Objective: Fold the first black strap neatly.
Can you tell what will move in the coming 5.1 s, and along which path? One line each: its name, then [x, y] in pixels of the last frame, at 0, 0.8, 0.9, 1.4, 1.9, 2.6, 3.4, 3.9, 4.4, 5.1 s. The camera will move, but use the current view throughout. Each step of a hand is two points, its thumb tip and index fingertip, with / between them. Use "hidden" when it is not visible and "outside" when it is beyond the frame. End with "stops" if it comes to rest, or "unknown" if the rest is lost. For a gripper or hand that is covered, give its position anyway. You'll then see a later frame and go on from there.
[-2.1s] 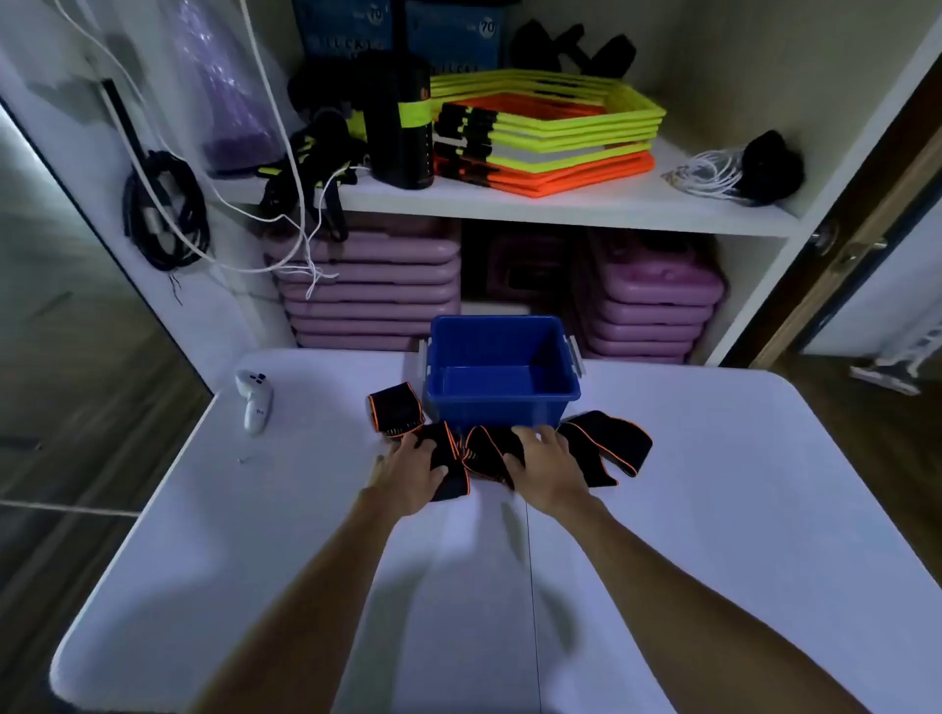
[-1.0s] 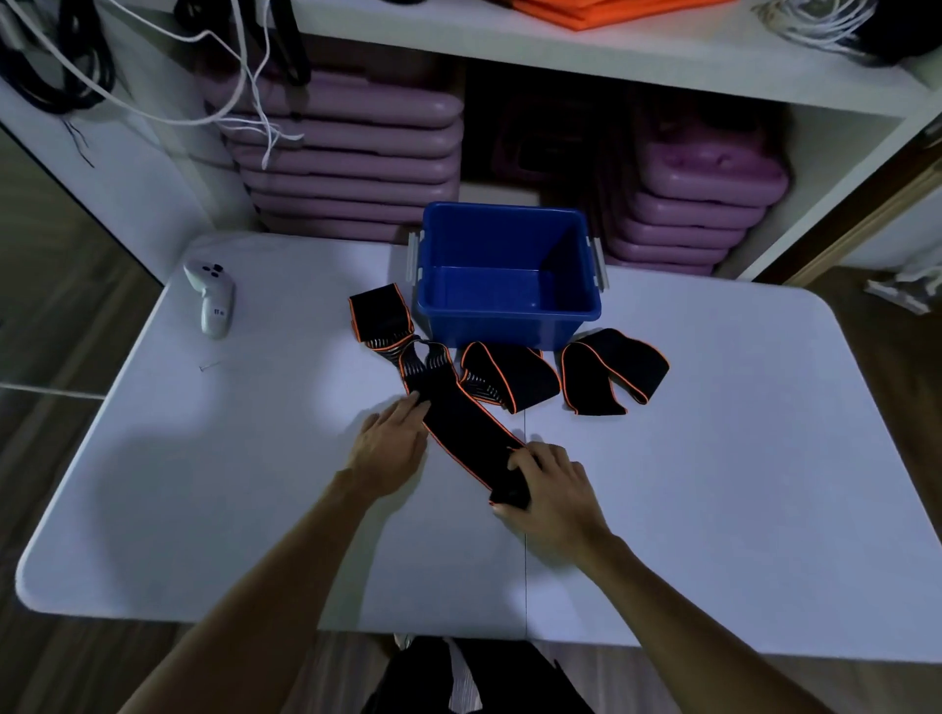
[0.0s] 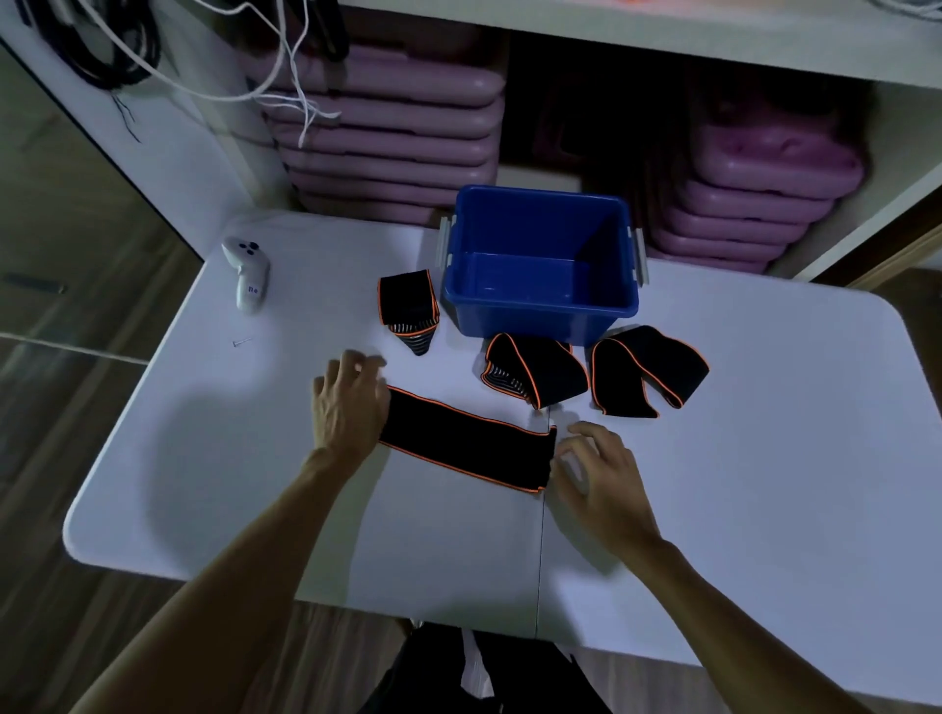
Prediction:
black strap with orange edges: [449, 437] [439, 457] [439, 457] [439, 457] [439, 457] [439, 457] [422, 441] [425, 443] [420, 456] [384, 469]
black strap with orange edges: [409, 306] [406, 351] [409, 361] [415, 389] [473, 435] [450, 442] [432, 439] [443, 439] [445, 443] [429, 439]
left hand: [381, 382]/[380, 368] [420, 400]/[403, 394] [412, 420]/[404, 407] [392, 429]/[382, 429] [352, 411]/[363, 390] [337, 378]/[323, 383] [337, 373]/[318, 380] [386, 427]/[378, 396] [418, 452]/[421, 412] [462, 504]/[479, 469]
right hand: [559, 459]/[563, 451] [510, 428]/[505, 410] [475, 404]/[463, 368] [444, 364]/[425, 335] [562, 463]/[593, 418] [550, 490]/[546, 445] [532, 515]/[528, 467] [516, 536]/[524, 477] [519, 540]/[524, 478] [511, 549]/[521, 497]

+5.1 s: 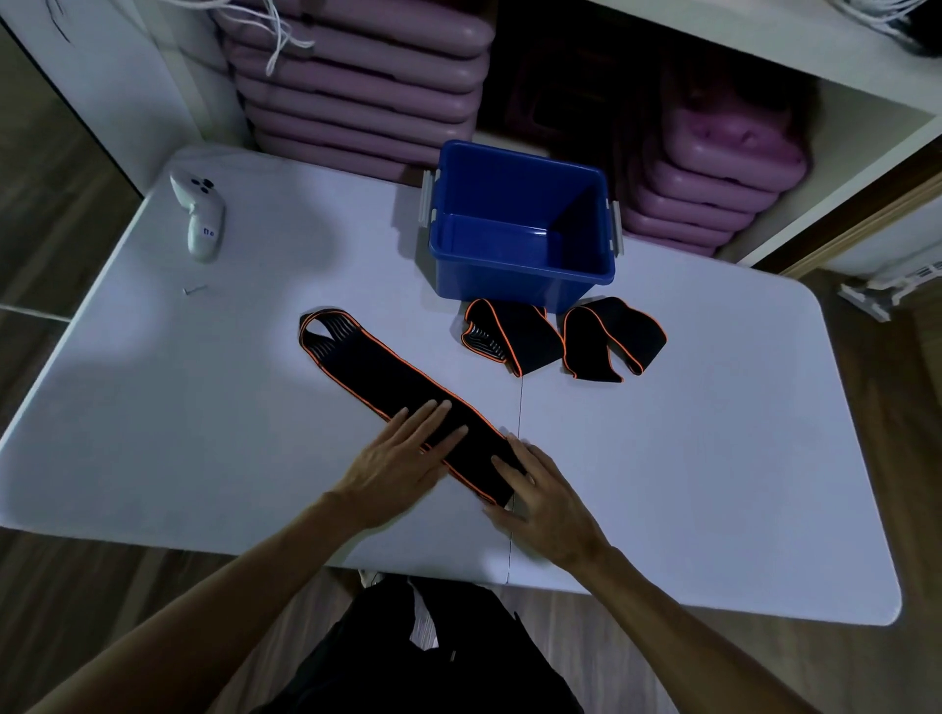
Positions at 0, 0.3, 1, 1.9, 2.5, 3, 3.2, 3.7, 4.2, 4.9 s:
black strap with orange edges: [409, 402] [410, 414] [420, 424] [603, 449] [594, 430] [581, 428] [580, 425] [581, 421] [558, 417] [589, 416]
black strap with orange edges: [409, 396] [420, 404] [421, 408] [429, 411] [426, 405] stops
left hand: [442, 460]/[458, 427] [418, 437]/[418, 394] [403, 434]/[421, 410] [505, 498]/[488, 493] [480, 486]/[464, 475] [489, 487]/[457, 476] [482, 481]/[453, 478] [473, 483]/[461, 474] [490, 503]/[465, 478] [455, 459]/[443, 455]
right hand: [487, 502]/[497, 454] [483, 506]/[488, 453] [511, 509]/[490, 471] [511, 495]/[497, 473] [497, 463]/[488, 460] [505, 463]/[492, 464] [500, 453]/[486, 456] [492, 458]/[491, 455] [507, 474]/[489, 448] [475, 436]/[473, 436]

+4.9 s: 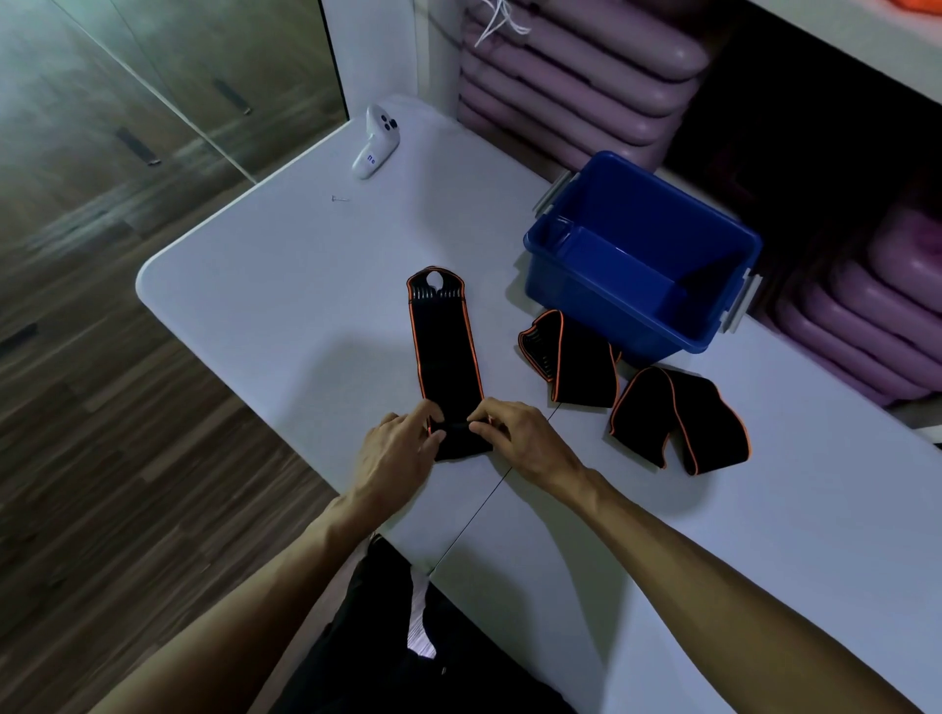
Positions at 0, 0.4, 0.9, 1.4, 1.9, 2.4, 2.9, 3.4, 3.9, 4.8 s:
black strap with orange edges: [447, 365] [447, 363] [449, 356] [442, 361] [447, 366] [442, 360] [443, 352] [444, 347] [438, 355] [454, 344]
black strap with orange edges: [447, 365] [447, 363] [449, 356] [442, 361] [447, 363] [442, 357] [443, 349] [444, 344] [438, 352] [455, 340]
left hand: [442, 433]/[437, 424] [448, 451]/[436, 435] [441, 425]/[437, 405] [430, 398]/[425, 388] [431, 375]/[443, 337] [441, 432]/[439, 387] [435, 384]/[430, 368] [429, 351]/[417, 355] [435, 381]/[425, 365] [434, 358]/[438, 331]
right hand: [473, 425]/[474, 425] [472, 427]/[476, 418] [476, 422]/[472, 393] [468, 400]/[468, 393] [464, 403]/[463, 392] [462, 386]/[460, 386] [460, 385]/[464, 368] [452, 369]/[463, 354] [460, 397]/[459, 363] [472, 364]/[479, 325]

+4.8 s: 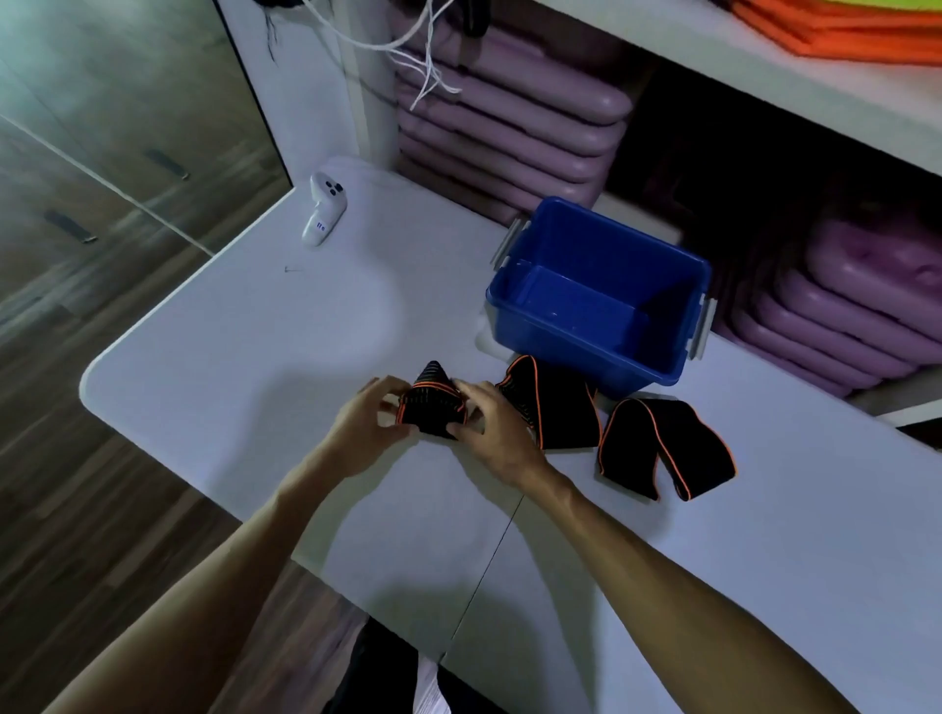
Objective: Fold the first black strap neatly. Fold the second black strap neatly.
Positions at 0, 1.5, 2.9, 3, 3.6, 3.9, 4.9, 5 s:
black strap with orange edges: [431, 406] [503, 355] stops
black strap with orange edges: [431, 402] [504, 351] stops
black strap with orange edges: [553, 405] [578, 424] [527, 488] [541, 503] stops
black strap with orange edges: [664, 445] [664, 445] [680, 461] [681, 461] [673, 463] [706, 510] [553, 452] [550, 451]
left hand: [413, 426]/[413, 397] [520, 460]/[542, 417] [442, 388]/[431, 367] [491, 396]/[485, 378] [642, 498]/[681, 475] [682, 509]/[736, 454] [488, 396]/[480, 386] [488, 393]/[482, 386]
right hand: [453, 426]/[454, 384] [565, 487]/[606, 443] [628, 530]/[633, 533] [675, 515]/[681, 522] [687, 498]/[712, 499] [753, 478]/[718, 490] [586, 488]/[646, 457] [579, 489]/[635, 459]

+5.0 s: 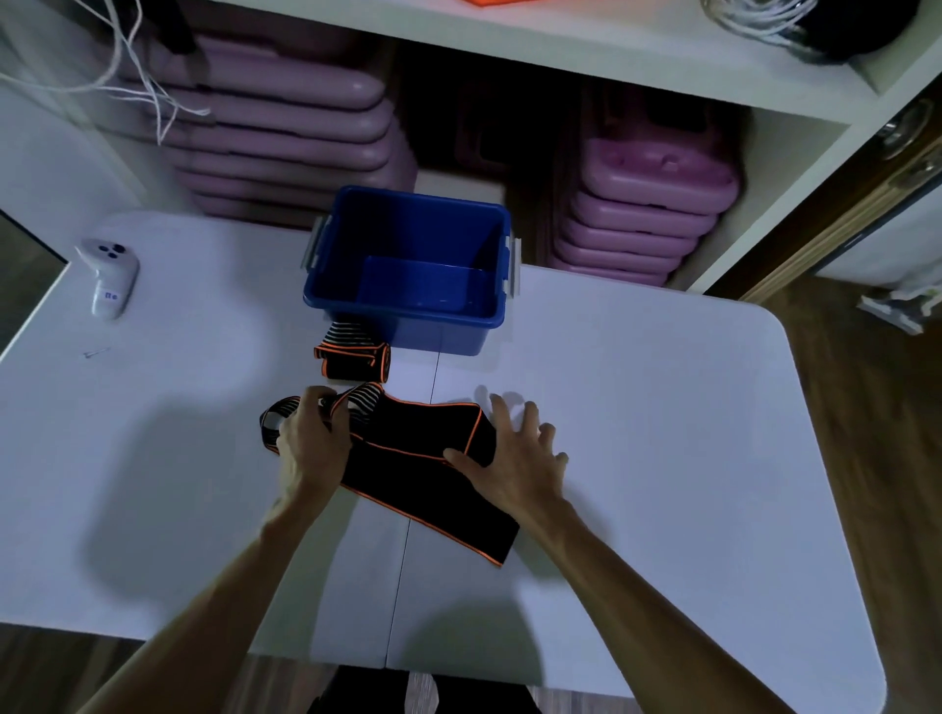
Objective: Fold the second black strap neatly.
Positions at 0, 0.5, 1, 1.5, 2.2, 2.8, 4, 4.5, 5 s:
black strap with orange edges: [408, 487] [408, 487] [408, 487] [408, 487] [353, 494] [351, 486] [278, 493] [303, 501] [307, 505]
black strap with orange edges: [421, 428] [419, 419] [387, 456] [366, 464] [372, 468] [369, 469] [314, 474] stops
left hand: [341, 400]/[335, 394] [295, 416]/[278, 395] [260, 417]/[253, 401] [227, 421]/[242, 401] [274, 496]/[308, 426] [249, 488]/[290, 430] [371, 565]/[354, 528] [393, 575]/[373, 548] [384, 580]/[379, 558]
right hand: [457, 451]/[500, 403] [530, 422]/[526, 417] [486, 489]/[474, 465] [444, 586]/[462, 493] [463, 542]/[452, 476] [459, 539]/[460, 479] [389, 601]/[384, 513] [417, 548]/[392, 532] [411, 554]/[387, 530]

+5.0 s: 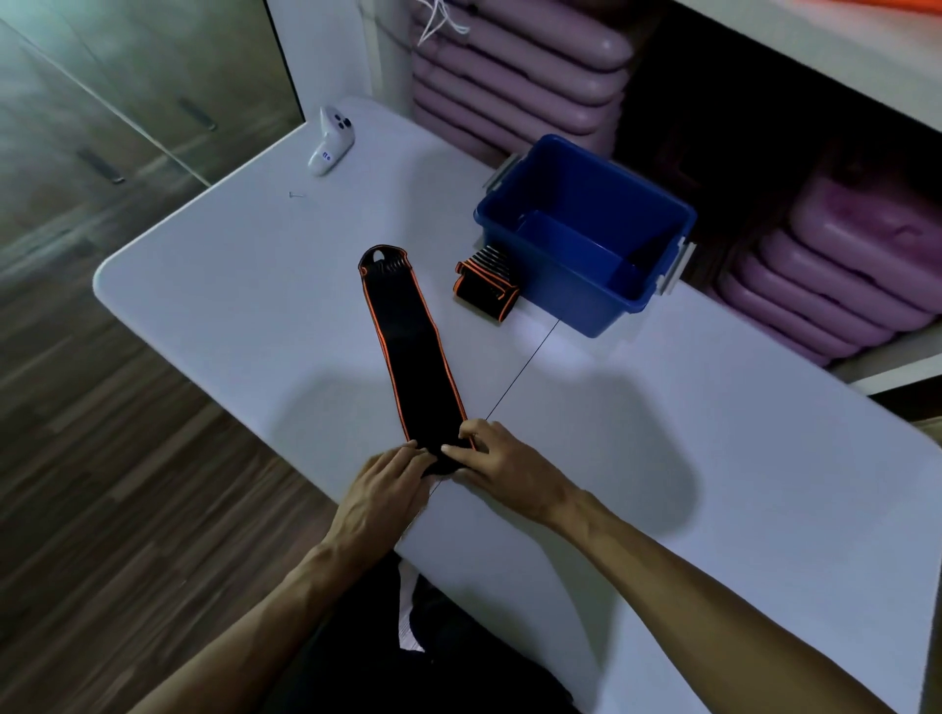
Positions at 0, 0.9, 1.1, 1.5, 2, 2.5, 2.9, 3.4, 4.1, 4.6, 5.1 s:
black strap with orange edges: [415, 362] [415, 357] [416, 356] [416, 356] [417, 353] [415, 344] [422, 343] [423, 330] [422, 325] [421, 332] [417, 341]
black strap with orange edges: [415, 362] [418, 358] [419, 359] [420, 361] [421, 363] [417, 356] [427, 354] [429, 340] [426, 337] [425, 341] [420, 350]
left hand: [432, 470]/[431, 456] [410, 414]/[421, 389] [419, 401]/[428, 368] [419, 381]/[423, 348] [419, 343]/[417, 308] [422, 480]/[422, 457] [415, 451]/[419, 431] [412, 394]/[411, 391] [410, 402]/[412, 386] [406, 374]/[397, 372] [415, 358]/[438, 339]
right hand: [458, 468]/[447, 439] [441, 428]/[440, 427] [443, 431]/[441, 427] [440, 430]/[444, 427] [439, 429]/[442, 431] [441, 425]/[448, 428] [443, 457]/[452, 427] [440, 394]/[450, 393] [442, 403]/[448, 385] [436, 379]/[443, 370] [440, 424]/[444, 376]

